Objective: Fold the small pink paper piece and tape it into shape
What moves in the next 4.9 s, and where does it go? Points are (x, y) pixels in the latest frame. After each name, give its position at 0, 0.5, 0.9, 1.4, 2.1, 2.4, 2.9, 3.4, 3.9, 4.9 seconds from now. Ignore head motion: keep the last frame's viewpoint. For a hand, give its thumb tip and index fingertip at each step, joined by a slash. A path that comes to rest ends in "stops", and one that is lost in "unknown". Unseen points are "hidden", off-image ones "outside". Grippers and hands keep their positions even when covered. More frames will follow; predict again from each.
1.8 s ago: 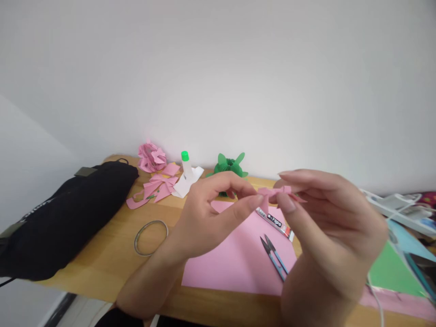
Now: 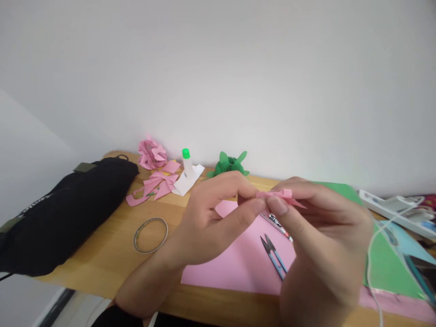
small folded pink paper piece: (278, 196) (275, 192) (282, 199) (290, 213) (280, 206) (277, 199) (271, 193) (269, 196) (269, 196) (220, 228)
left hand: (266, 200)/(273, 214) (267, 198)/(270, 211) (267, 206)/(277, 211) (283, 224)/(285, 235) unknown
right hand: (266, 204)/(273, 201) (267, 195)/(274, 192) (269, 208)/(288, 176) (294, 200)/(299, 211) (276, 208)/(280, 207) (264, 207)/(269, 199) (270, 192)/(269, 201) (273, 189)/(271, 205) (262, 196)/(266, 202) (214, 222)/(216, 225)

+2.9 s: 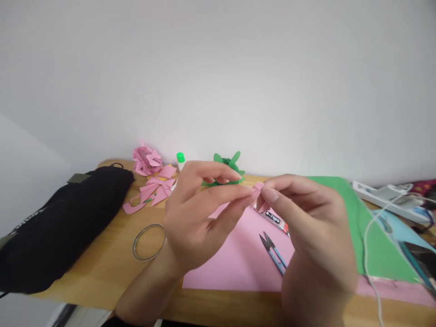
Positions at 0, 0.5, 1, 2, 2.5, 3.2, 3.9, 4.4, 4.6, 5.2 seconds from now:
small folded pink paper piece: (257, 192) (256, 194) (256, 195) (219, 229) (223, 234) stops
thin roll of white tape: (150, 242) (150, 242) (150, 242) (150, 242) (150, 242) outside hidden outside outside outside
blue-handled thread snips: (274, 254) (274, 254) (274, 254) (274, 254) (276, 294) outside outside outside (260, 300) (255, 295)
left hand: (248, 193)/(257, 193) (253, 196)/(255, 210) (251, 196)/(252, 213) (163, 203)/(160, 205) (150, 237)/(156, 237) (150, 279)/(164, 259) outside outside/(243, 282) (247, 326)/(247, 277) outside/(249, 282)
right hand: (259, 190)/(258, 199) (261, 187)/(260, 203) (252, 194)/(256, 200) (212, 224)/(215, 226) (241, 226)/(243, 225) (267, 256)/(274, 247) (277, 260)/(272, 252) (265, 311)/(270, 312) (255, 290)/(274, 312) (252, 286)/(271, 310)

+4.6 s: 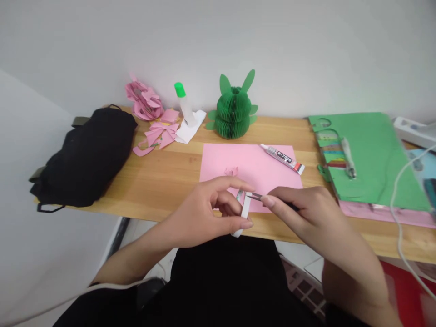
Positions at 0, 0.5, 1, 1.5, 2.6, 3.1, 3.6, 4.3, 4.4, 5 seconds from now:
thin roll of white tape: (241, 213) (244, 214) (244, 214) (242, 218) (220, 208) (207, 208) (197, 223) (153, 174) stops
blue-handled thread snips: (268, 200) (261, 198) (258, 195) (256, 198) (242, 211) (224, 215) (212, 223) (229, 201) (223, 205) (253, 222)
tiny piece of white tape: hidden hidden hidden hidden hidden hidden hidden (234, 195) (229, 197) (243, 208)
left hand: (252, 224)/(254, 193) (254, 228)/(256, 197) (255, 226)/(255, 196) (252, 231)/(254, 199) (220, 226)/(221, 186) (205, 227)/(217, 189) (194, 241)/(216, 199) (164, 181)/(166, 164) (179, 179)/(181, 170) (236, 213)/(240, 215)
right hand: (262, 198)/(277, 219) (259, 197)/(274, 218) (257, 195)/(273, 216) (255, 200)/(276, 219) (232, 216)/(248, 215) (220, 228)/(241, 213) (216, 233)/(233, 217) (231, 212)/(251, 197) (228, 215)/(249, 199) (243, 222)/(265, 210)

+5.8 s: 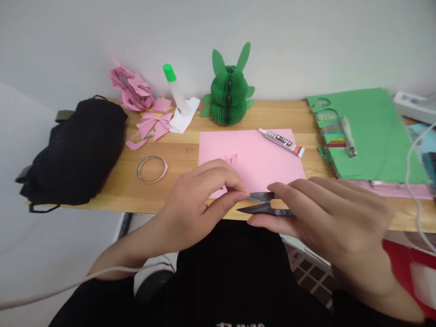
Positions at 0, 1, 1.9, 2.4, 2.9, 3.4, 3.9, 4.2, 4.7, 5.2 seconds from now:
blue-handled thread snips: (268, 204) (311, 194) (300, 190) (305, 188) (308, 184) (310, 186) (297, 179) (278, 169) (258, 158) (257, 159)
tiny piece of white tape: (247, 195) hidden (265, 202) (264, 192) (267, 190) (271, 189) (264, 179) hidden hidden hidden
right hand: (254, 211)/(274, 194) (274, 196)/(278, 205) (264, 198)/(270, 211) (260, 198)/(267, 202) (269, 190)/(272, 199) (271, 196)/(272, 193) (265, 185)/(265, 189) (278, 167)/(272, 160) (262, 157)/(255, 156) (260, 159)/(254, 158)

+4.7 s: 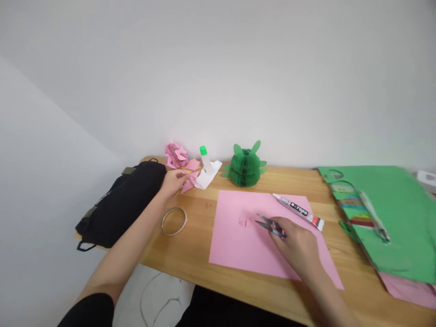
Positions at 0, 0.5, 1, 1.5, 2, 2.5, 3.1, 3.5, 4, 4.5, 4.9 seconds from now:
blue-handled thread snips: (272, 226) (272, 226) (270, 226) (269, 226) (270, 226) (269, 230) (284, 256) (287, 257) (287, 264) (291, 262) (297, 262)
left hand: (192, 175)/(191, 173) (199, 180)/(197, 177) (200, 182)/(200, 177) (198, 183)/(197, 178) (199, 184)/(198, 179) (207, 187)/(209, 186) (267, 243)/(263, 253) (264, 240)/(264, 254) (282, 255)/(259, 260) (270, 245)/(264, 258) (261, 225)/(258, 242)
right hand: (276, 226)/(269, 223) (274, 227)/(268, 223) (272, 227)/(267, 223) (270, 228)/(266, 224) (270, 228)/(266, 224) (272, 225)/(270, 225) (287, 240)/(283, 241) (292, 241)/(293, 246) (294, 246)/(296, 254) (300, 246)/(299, 254) (299, 248)/(304, 256)

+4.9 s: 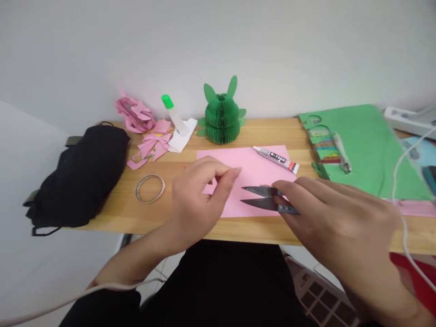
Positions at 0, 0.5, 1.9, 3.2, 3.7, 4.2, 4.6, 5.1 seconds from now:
blue-handled thread snips: (274, 200) (278, 202) (253, 211) (241, 213) (244, 207) (245, 205) (243, 207) (257, 199)
left hand: (236, 170)/(234, 189) (245, 183)/(236, 188) (264, 197)/(269, 204) (253, 196)/(254, 202) (255, 196)/(258, 196) (251, 195)/(257, 197) (237, 177)/(244, 181) (222, 177)/(231, 179)
right hand: (276, 187)/(281, 194) (283, 186)/(283, 193) (277, 185)/(275, 182) (257, 196)/(258, 186) (254, 193)/(257, 185) (248, 199)/(254, 190) (249, 192)/(253, 186) (262, 180)/(267, 176)

